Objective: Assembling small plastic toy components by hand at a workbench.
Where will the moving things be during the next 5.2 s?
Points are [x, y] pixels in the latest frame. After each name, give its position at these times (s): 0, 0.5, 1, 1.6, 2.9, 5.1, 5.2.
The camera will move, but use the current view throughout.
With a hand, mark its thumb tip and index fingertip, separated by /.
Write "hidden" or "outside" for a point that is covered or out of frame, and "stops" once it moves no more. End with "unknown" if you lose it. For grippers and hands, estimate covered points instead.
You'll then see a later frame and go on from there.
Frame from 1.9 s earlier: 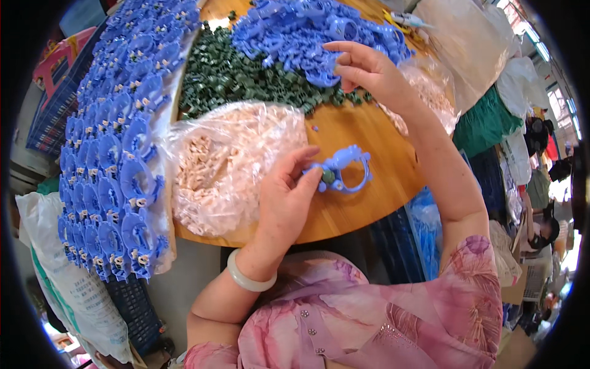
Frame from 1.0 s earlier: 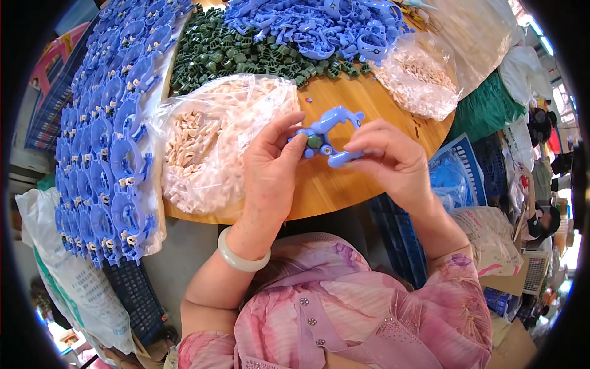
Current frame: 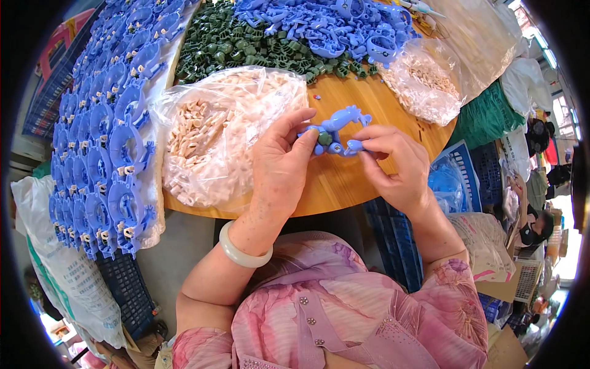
small blue toy arm: [353, 147] [350, 145] [349, 151] [397, 132] [342, 150] stops
right hand: [361, 156]/[368, 145] [367, 151]/[357, 139] [363, 159]/[350, 140] [400, 138]/[389, 123] [354, 150]/[349, 146] [357, 158]/[355, 146] [358, 159]/[356, 146]

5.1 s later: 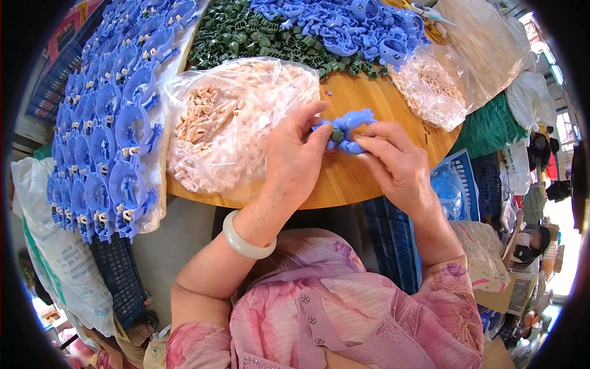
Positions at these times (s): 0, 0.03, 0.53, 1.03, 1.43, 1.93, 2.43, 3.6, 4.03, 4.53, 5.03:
blue bear-shaped toy shell: [346, 130] [345, 130] [365, 131] [404, 140] [334, 72] outside hidden hidden hidden hidden hidden
small blue toy arm: [352, 148] [353, 148] [369, 156] [412, 166] [348, 101] hidden hidden hidden hidden hidden hidden
blue bear-shaped toy shell: hidden hidden hidden hidden hidden hidden hidden outside outside [347, 70] [320, 91]
left hand: [327, 127]/[325, 106] [327, 127]/[325, 107] [345, 136]/[347, 107] [373, 161]/[385, 117] [303, 105]/[303, 49] [139, 1]/outside [176, 4]/outside outside outside [315, 47]/[357, 63] [289, 75]/[323, 79]
right hand: [365, 155]/[364, 142] [366, 156]/[365, 142] [380, 142]/[383, 112] [415, 144]/[436, 130] [400, 135]/[404, 111] [394, 131]/[391, 125] [395, 136]/[391, 131] [396, 133]/[390, 128] [370, 82]/[364, 77] [320, 85]/[312, 76] [355, 100]/[349, 96]

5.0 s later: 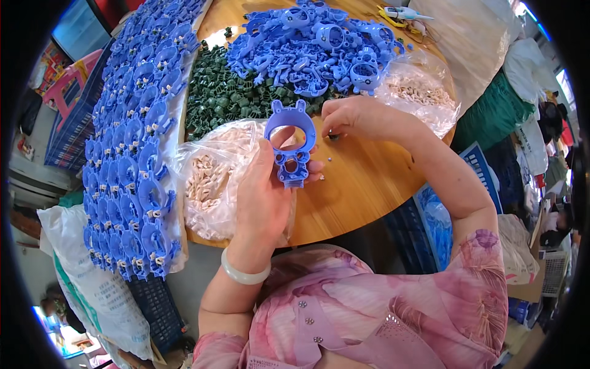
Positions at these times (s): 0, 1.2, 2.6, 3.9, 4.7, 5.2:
blue bear-shaped toy shell: [290, 145] [285, 146] [284, 147] [318, 181] [293, 159] [287, 168]
dark green plastic insert: [333, 135] [309, 144] [289, 170] [317, 184] [308, 184] [300, 187]
left hand: [259, 140]/[294, 131] [256, 147]/[287, 133] [260, 148]/[285, 138] [300, 161]/[322, 156] [293, 182]/[290, 145] [301, 202]/[279, 148]
right hand: [336, 135]/[329, 134] [324, 150]/[320, 144] [305, 176]/[289, 170] [207, 182]/[207, 177] [311, 177]/[308, 169] [306, 191]/[303, 184]

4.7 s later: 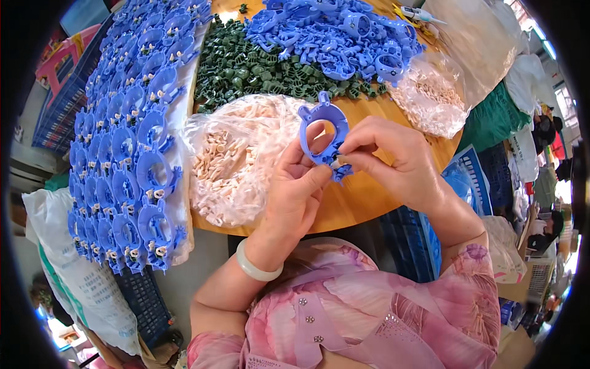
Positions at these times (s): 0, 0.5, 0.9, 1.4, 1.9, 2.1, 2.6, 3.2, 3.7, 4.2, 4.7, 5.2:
blue bear-shaped toy shell: [325, 138] [323, 147] [325, 153] stops
dark green plastic insert: [340, 166] [336, 168] [339, 172] [338, 171] [337, 170] [338, 173] [340, 177] stops
small pale pink peg: [336, 163] [332, 172] [333, 179] [333, 180] [331, 179] stops
small pale pink peg: hidden hidden hidden hidden hidden hidden hidden hidden [405, 100] [350, 150] [347, 159] [343, 164]
left hand: [328, 163]/[319, 125] [338, 183]/[312, 125] [344, 194]/[315, 129] [343, 198]/[314, 132] [346, 196]/[316, 128] [347, 192]/[317, 129] [327, 176]/[320, 136] stops
right hand: [350, 158]/[348, 149] [344, 172]/[344, 164] [345, 180]/[349, 173] [343, 183]/[346, 177] [346, 180]/[346, 173] [343, 182]/[346, 175] [429, 86]/[429, 79] [437, 79]/[430, 78] [406, 106]/[398, 97] [366, 154]/[361, 147] [359, 164]/[360, 159] [355, 170]/[354, 161]

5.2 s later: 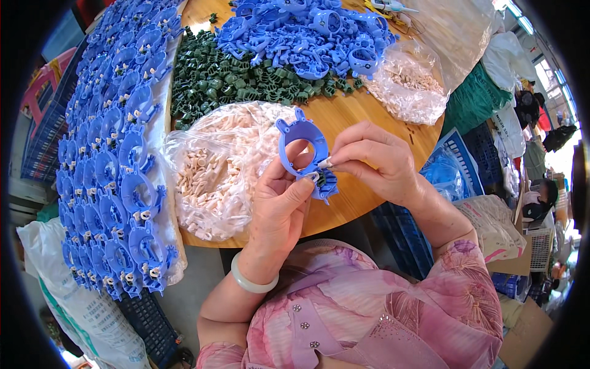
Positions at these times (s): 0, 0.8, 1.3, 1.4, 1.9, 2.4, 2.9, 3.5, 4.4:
blue bear-shaped toy shell: [308, 155] [306, 161] [306, 162] [307, 164] [310, 165] [309, 163] [337, 169] [359, 162] [335, 161]
dark green plastic insert: [322, 179] [321, 181] [321, 180] [321, 181] [321, 182] [321, 184] [335, 192] [329, 183] [321, 171]
small pale pink peg: [314, 177] [314, 185] [316, 187] [316, 188] [318, 191] [313, 187] [325, 181] hidden hidden
small pale pink peg: [325, 163] [323, 167] [322, 169] [322, 171] [323, 176] [335, 179] [347, 182] [341, 181] [331, 178]
left hand: [310, 181]/[301, 141] [318, 194]/[298, 145] [319, 196]/[296, 145] [320, 199]/[298, 146] [321, 201]/[300, 151] [311, 192]/[300, 148] [310, 180]/[303, 149] [361, 210]/[388, 177] [314, 155]/[316, 132]
right hand: [338, 168]/[336, 159] [329, 179]/[327, 171] [330, 177]/[333, 168] [330, 178]/[332, 172] [335, 180]/[335, 174] [334, 181]/[331, 172] [332, 128]/[322, 121] [352, 135]/[342, 133] [347, 157]/[349, 157]

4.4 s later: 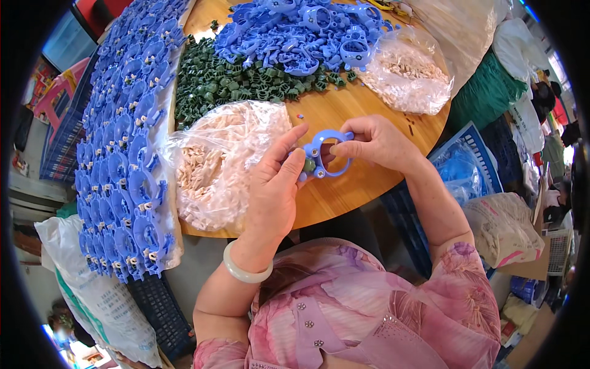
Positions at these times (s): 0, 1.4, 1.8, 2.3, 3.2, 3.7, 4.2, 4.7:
blue bear-shaped toy shell: [324, 155] [321, 159] [320, 158] [318, 158] [318, 165] [320, 168] [324, 162] [323, 163]
small blue toy arm: hidden hidden [338, 88] [342, 116] [306, 153] [309, 156] [322, 148] [323, 148]
right hand: [336, 151]/[341, 151] [316, 57]/[309, 49] [340, 89]/[326, 83] [343, 122]/[336, 114] [323, 154]/[310, 144] [322, 157]/[313, 145] [294, 62]/[288, 48] [303, 54]/[306, 52]

